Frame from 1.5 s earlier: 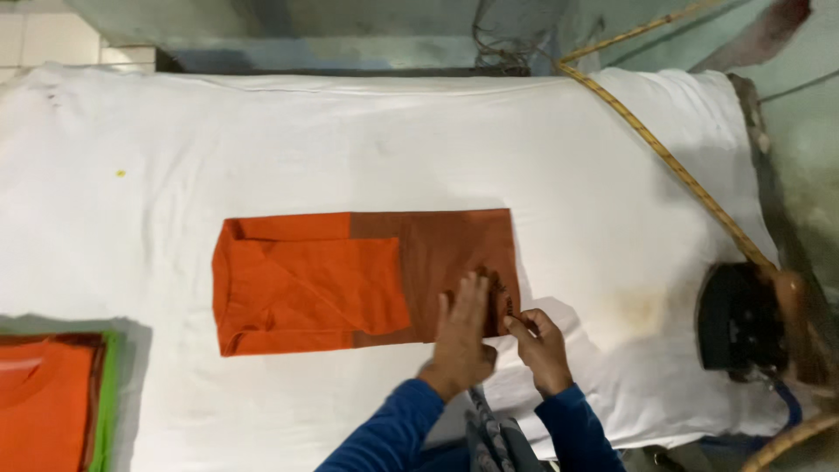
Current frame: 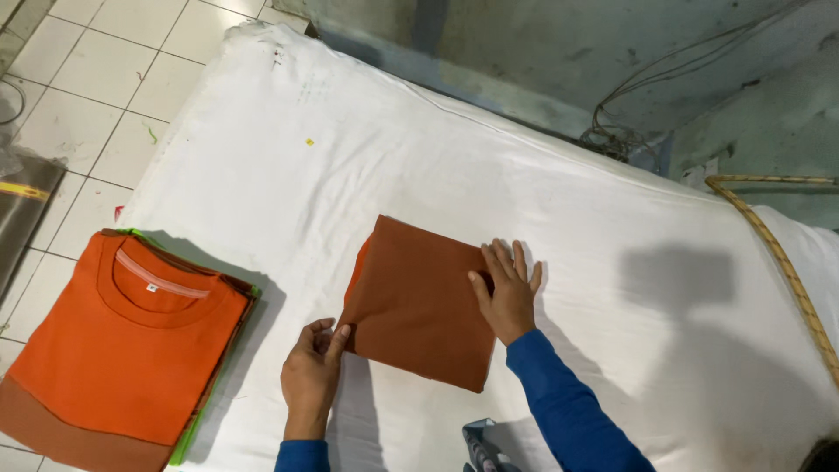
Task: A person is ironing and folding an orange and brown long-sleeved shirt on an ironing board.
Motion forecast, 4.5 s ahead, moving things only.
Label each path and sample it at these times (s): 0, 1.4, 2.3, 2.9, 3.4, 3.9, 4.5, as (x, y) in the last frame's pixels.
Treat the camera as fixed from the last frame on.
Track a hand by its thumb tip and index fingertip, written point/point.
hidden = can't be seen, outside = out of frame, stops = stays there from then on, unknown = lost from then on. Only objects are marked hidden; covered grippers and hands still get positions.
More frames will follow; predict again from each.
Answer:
folded orange and brown shirt: (419, 302) (704, 399) (628, 384) (634, 386) (619, 384) (626, 387) (616, 382)
left hand: (348, 334)/(333, 332) (668, 301)/(714, 309) (642, 350)/(636, 312) (646, 333)/(638, 300) (559, 410)/(540, 402) (566, 378)/(549, 376) (540, 361)/(530, 337)
right hand: (470, 280)/(480, 254) outside (704, 398)/(724, 380) (719, 375)/(731, 372) (700, 389)/(714, 368) outside outside

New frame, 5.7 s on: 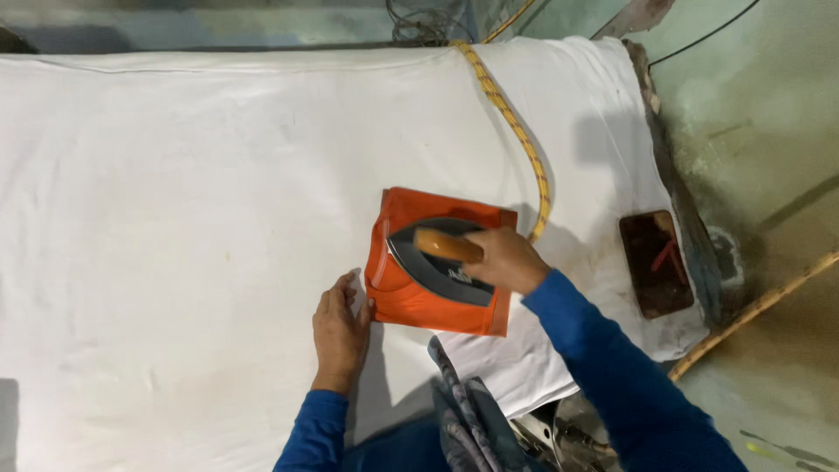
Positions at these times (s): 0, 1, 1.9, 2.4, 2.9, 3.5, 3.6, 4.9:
folded orange and brown shirt: (439, 262) (441, 250) (441, 268) (441, 266) (441, 267) outside outside hidden
black iron with wooden handle: (442, 258) (454, 291) (645, 265) (649, 256) hidden hidden hidden (649, 277)
left hand: (373, 308)/(352, 282) (401, 280)/(387, 244) (371, 324)/(349, 308) (375, 324)/(362, 323) (381, 324)/(376, 314) outside unknown
right hand: (457, 274)/(465, 265) (478, 308)/(478, 297) (660, 267)/(676, 263) (653, 232)/(682, 217) (401, 211)/(402, 200) outside outside (393, 418)/(414, 391)

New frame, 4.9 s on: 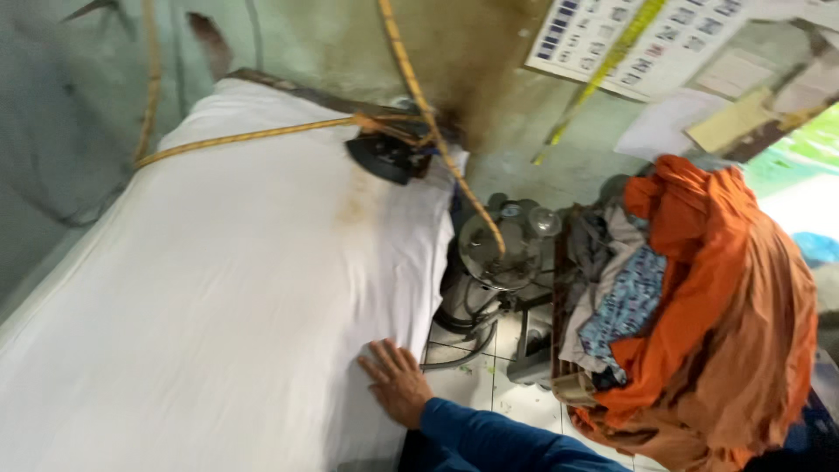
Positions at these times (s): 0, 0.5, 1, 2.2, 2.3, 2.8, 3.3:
loose orange and brown long-sleeved shirt: (714, 288) (714, 288) (778, 277) (325, 430) (330, 441) (324, 458) outside
right hand: (372, 394)/(361, 366) (629, 238)/(641, 221) (712, 214)/(715, 205) (356, 265)/(343, 253) (341, 316)/(330, 315) (301, 339)/(296, 333) (337, 378)/(328, 368)

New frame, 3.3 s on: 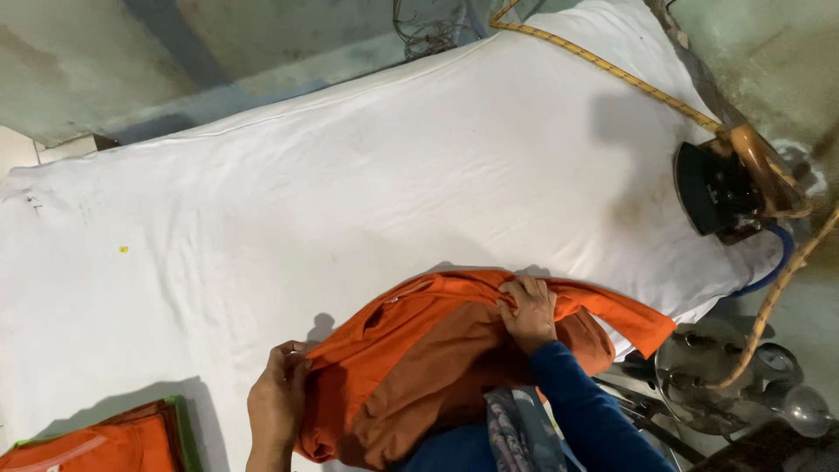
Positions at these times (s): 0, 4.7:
loose orange and brown long-sleeved shirt: (426, 367) (435, 210)
left hand: (307, 372)/(301, 357) (469, 377)/(465, 368)
right hand: (502, 311)/(503, 297) (614, 258)/(639, 246)

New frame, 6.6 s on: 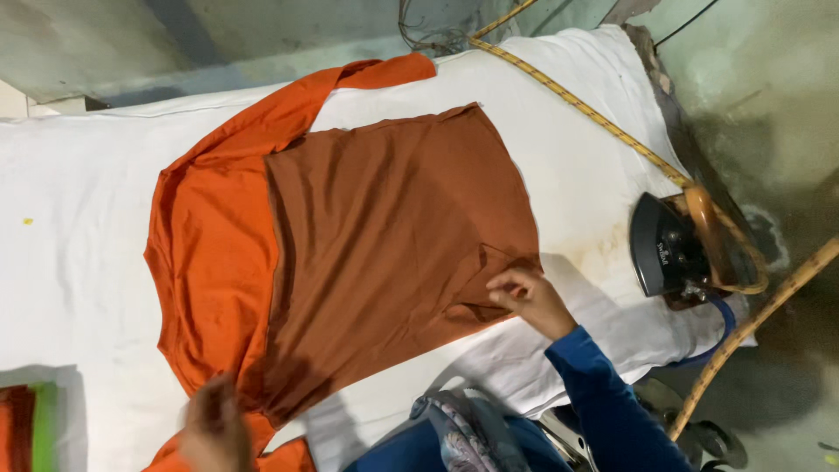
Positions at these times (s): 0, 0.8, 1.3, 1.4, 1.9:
loose orange and brown long-sleeved shirt: (347, 262) (349, 253) (347, 254) (346, 251) (362, 249)
left hand: (267, 382)/(272, 365) (456, 273)/(460, 258) (449, 284)/(427, 269) (447, 282)/(428, 272) (507, 271)/(502, 272)
right hand: (492, 305)/(490, 289) (477, 322)/(478, 316) (474, 317)/(479, 288) (477, 310)/(481, 291) (507, 288)/(511, 277)

